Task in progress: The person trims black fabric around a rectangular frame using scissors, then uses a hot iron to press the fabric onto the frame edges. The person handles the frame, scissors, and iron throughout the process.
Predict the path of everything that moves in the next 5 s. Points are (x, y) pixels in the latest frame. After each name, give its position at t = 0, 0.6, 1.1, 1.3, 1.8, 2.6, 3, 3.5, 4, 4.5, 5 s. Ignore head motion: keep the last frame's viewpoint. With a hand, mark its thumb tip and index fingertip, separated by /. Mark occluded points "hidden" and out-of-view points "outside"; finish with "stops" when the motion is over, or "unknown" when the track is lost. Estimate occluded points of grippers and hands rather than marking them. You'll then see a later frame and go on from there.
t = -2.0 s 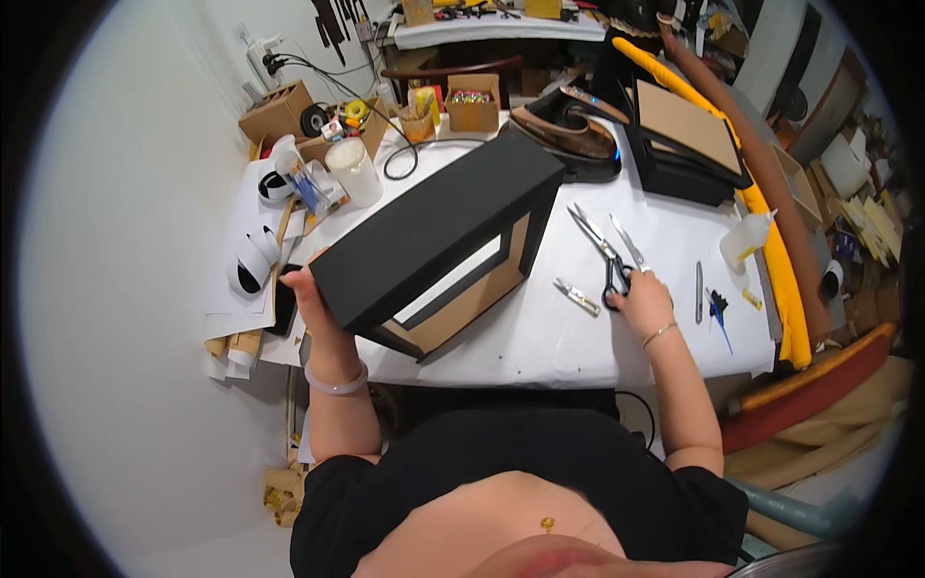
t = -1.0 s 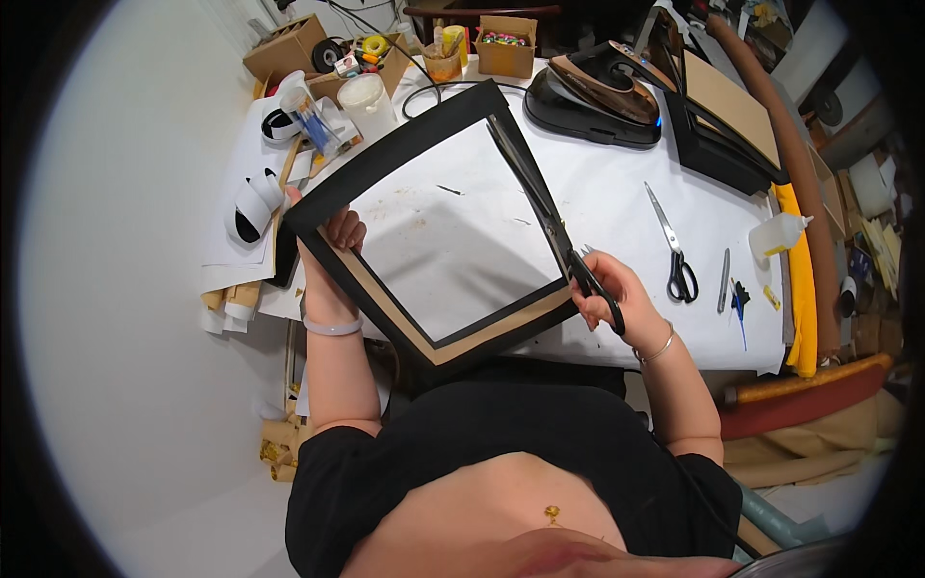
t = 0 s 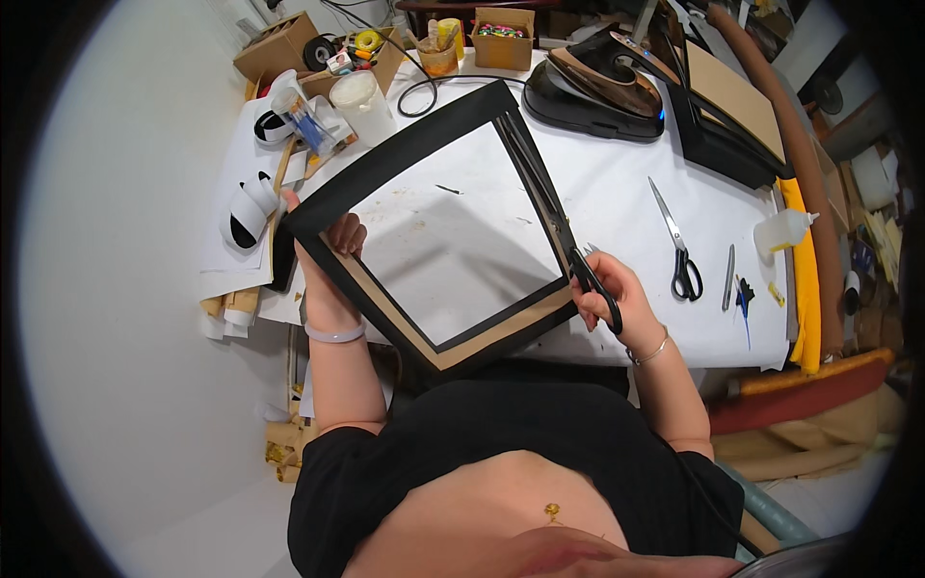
black fabric-covered rectangular frame: (439, 228) (441, 229) (443, 230) (443, 227) (445, 227) (439, 231) (444, 231) (426, 216) (415, 213) stops
large black tailor's shears: (561, 231) (563, 229) (565, 229) (567, 230) (566, 228) (568, 235) (588, 225) (455, 281) (431, 279) (433, 285) (440, 286)
left hand: (288, 193)/(325, 217) (286, 197)/(328, 210) (285, 192)/(333, 210) (287, 189)/(333, 208) (292, 190)/(331, 214) (270, 199)/(325, 228) (247, 201)/(305, 235) (251, 206)/(318, 210) (269, 211)/(328, 217) (265, 219)/(328, 224) (266, 219)/(330, 189)
right hand: (574, 301)/(579, 287) (566, 295)/(575, 279) (565, 296)/(575, 280) (568, 298)/(578, 280) (563, 293)/(577, 280) (564, 311)/(579, 291) (590, 319)/(592, 286) (482, 374)/(511, 323) (453, 366)/(486, 318) (448, 363)/(477, 320) (451, 356)/(480, 316)

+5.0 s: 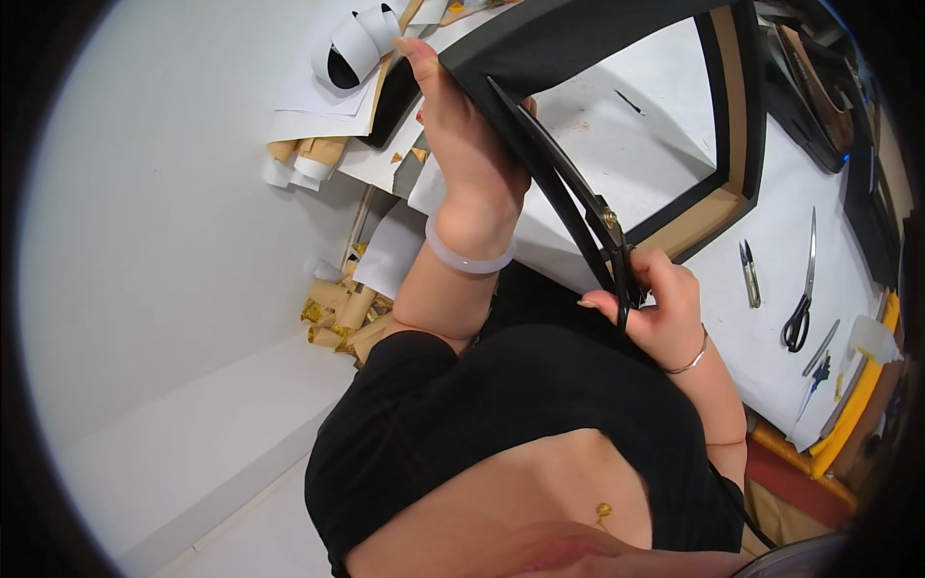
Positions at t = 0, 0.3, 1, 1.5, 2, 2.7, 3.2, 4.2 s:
black fabric-covered rectangular frame: (619, 127) (620, 131) (625, 136) (621, 126) (622, 136) (640, 137) (690, 103) (712, 135)
large black tailor's shears: (601, 220) (606, 226) (612, 231) (611, 234) (617, 232) (629, 252) (654, 289) (715, 311)
left hand: (394, 55)/(505, 42) (399, 57)/(510, 45) (393, 60)/(504, 106) (393, 53)/(502, 93) (392, 56)/(506, 104) (389, 67)/(505, 104) (438, 11)/(567, 6) outside
right hand: (581, 309)/(632, 277) (582, 328)/(637, 283) (584, 319)/(637, 290) (585, 336)/(641, 292) (586, 329)/(642, 286) (600, 330)/(649, 312) (625, 393)/(677, 331) (667, 433)/(688, 354)

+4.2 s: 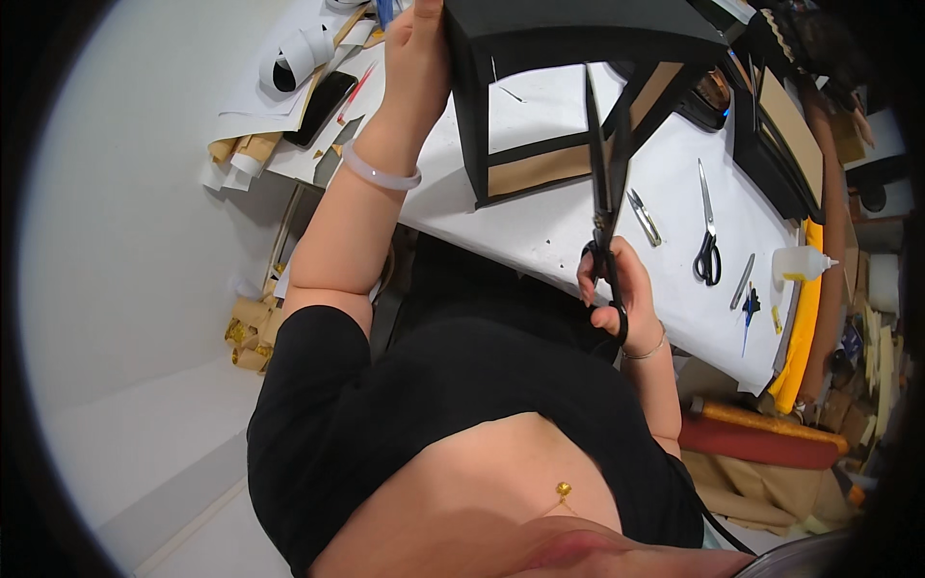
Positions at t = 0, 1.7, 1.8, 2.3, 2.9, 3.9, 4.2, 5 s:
large black tailor's shears: (600, 210) (590, 210) (587, 206) (575, 188) (572, 185) (606, 213) (756, 197) (788, 407)
black fabric scrap: hidden (468, 124) (468, 125) (492, 128) (494, 121) (481, 219) (486, 145) (764, 307)
left hand: outside (480, 140)/(493, 137) (486, 140)/(490, 132) (474, 135)/(496, 150) (484, 137)/(508, 150) (460, 206)/(450, 223) (481, 172)/(425, 118) (760, 299)/(761, 296)
right hand: (591, 327)/(591, 267) (693, 291)/(638, 255) (695, 285)/(638, 249) (702, 255)/(635, 235) (709, 237)/(633, 233) (692, 297)/(646, 268) (727, 247)/(707, 240) (774, 403)/(756, 395)

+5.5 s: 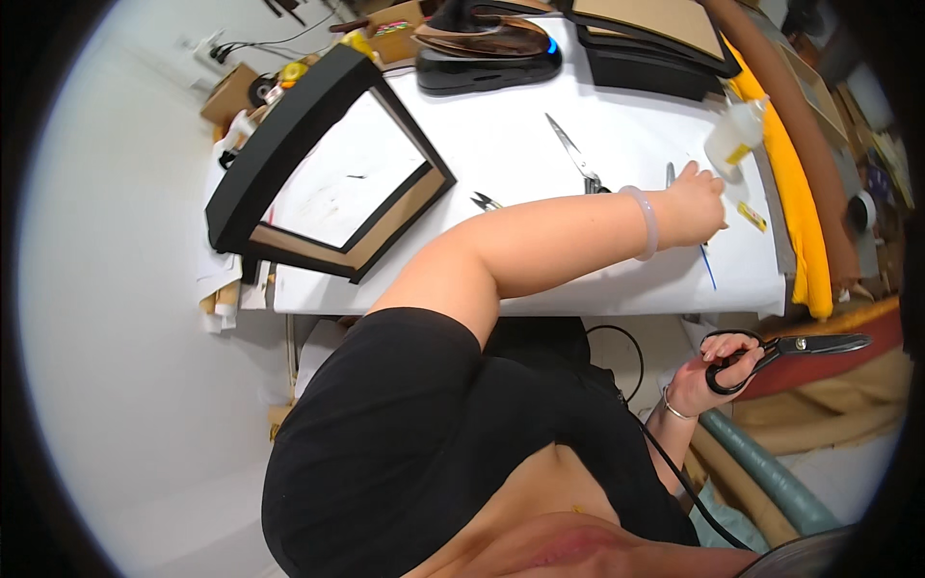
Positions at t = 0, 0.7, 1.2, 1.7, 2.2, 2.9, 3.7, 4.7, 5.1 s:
black fabric-covered rectangular frame: (332, 166) (335, 173) (334, 180) (348, 199) (321, 219) (325, 215) (309, 223) (296, 230) (297, 232)
large black tailor's shears: (783, 347) (595, 156) (487, 160) (442, 230) (416, 237) (410, 246) (388, 260) (353, 231) (359, 234)
left hand: (716, 230)/(703, 217) (354, 63)/(341, 64) (205, 217)/(238, 193) (238, 254)/(260, 231) (255, 262)/(246, 238) (262, 283)/(259, 274) (219, 267)/(233, 243) (231, 254)/(232, 250) (225, 244)/(229, 239)
right hand: (761, 350)/(732, 355) (560, 201)/(562, 208) (456, 243)/(469, 239) (427, 302)/(441, 288) (421, 309)/(435, 283) (422, 308)/(435, 279) (400, 315)/(411, 273) (373, 277)/(381, 241) (379, 278)/(386, 246)

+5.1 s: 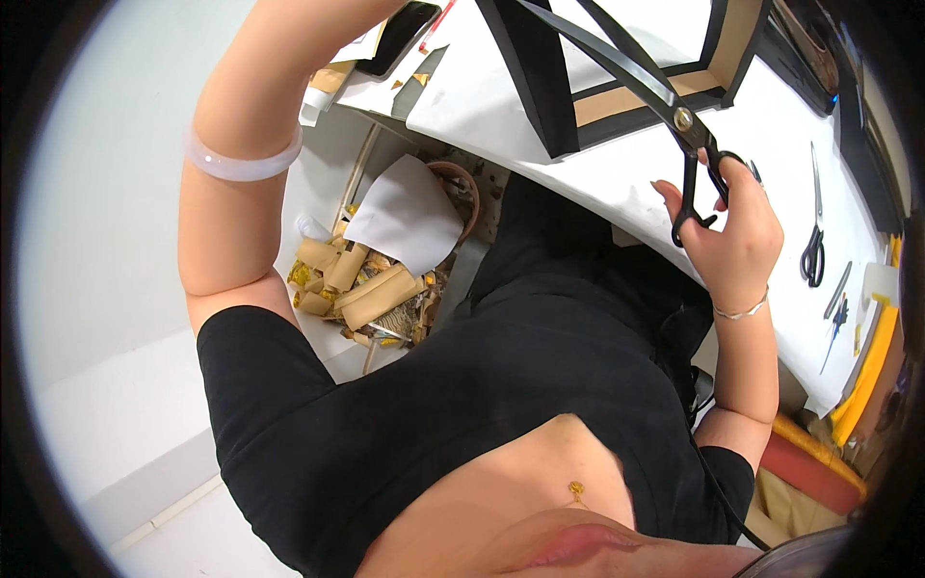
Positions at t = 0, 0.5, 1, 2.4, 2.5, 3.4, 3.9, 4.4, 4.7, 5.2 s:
black fabric-covered rectangular frame: (629, 51) (627, 45) (625, 32) (630, 30) (628, 30) (630, 34) (630, 33) (631, 25) stops
large black tailor's shears: (676, 116) (649, 104) (634, 69) (625, 42) (623, 39) (610, 37) (613, 34) (618, 30) (623, 25) (622, 21)
right hand: (663, 184)/(716, 164) (643, 183)/(693, 161) (635, 140)/(680, 116) (645, 111)/(690, 88) (649, 110)/(689, 86) (623, 126)/(678, 102) (635, 128)/(685, 111) (646, 116)/(696, 109) (661, 113)/(705, 92) (667, 119)/(701, 99)

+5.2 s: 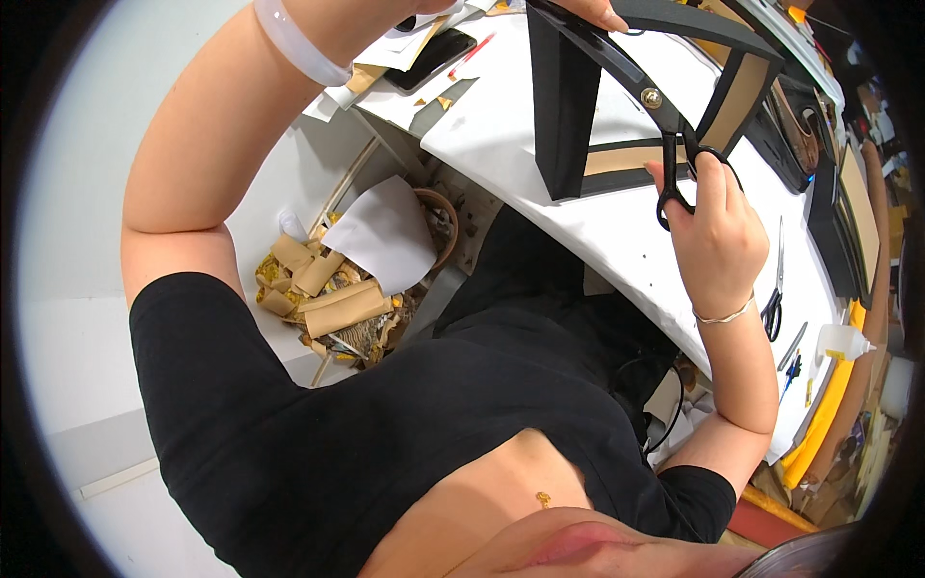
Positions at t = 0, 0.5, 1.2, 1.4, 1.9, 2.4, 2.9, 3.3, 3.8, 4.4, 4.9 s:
black fabric-covered rectangular frame: (650, 92) (656, 111) (643, 102) (643, 102) (643, 102) (643, 102) (643, 102) (643, 102) (643, 102) (643, 102) (676, 75)
large black tailor's shears: (649, 95) (748, 171) (835, 258) (828, 313) (835, 373) (811, 349) (810, 358) (814, 343) (808, 333) (820, 348) (850, 351)
small black fabric scrap: hidden (603, 1) (744, 267) (783, 315) (824, 382) (805, 373) (797, 381) (803, 374) (799, 370) stops
left hand: (619, 24)/(588, 17) outside/(609, 0) (742, 308)/(765, 278) (761, 316)/(773, 320) (779, 304)/(803, 270) (727, 265)/(750, 228) (612, 286)/(646, 222) (553, 249)/(584, 205) (539, 229)/(579, 197) (748, 28)/outside (733, 29)/outside
right hand: (666, 182)/(699, 169) (715, 226)/(751, 224) (753, 292)/(777, 284) (768, 331)/(778, 321) (805, 377)/(808, 386) (787, 366)/(796, 377) (792, 375)/(797, 384) (795, 359)/(801, 363) (788, 359)/(795, 369) (794, 370)/(805, 378) (811, 378)/(813, 385)

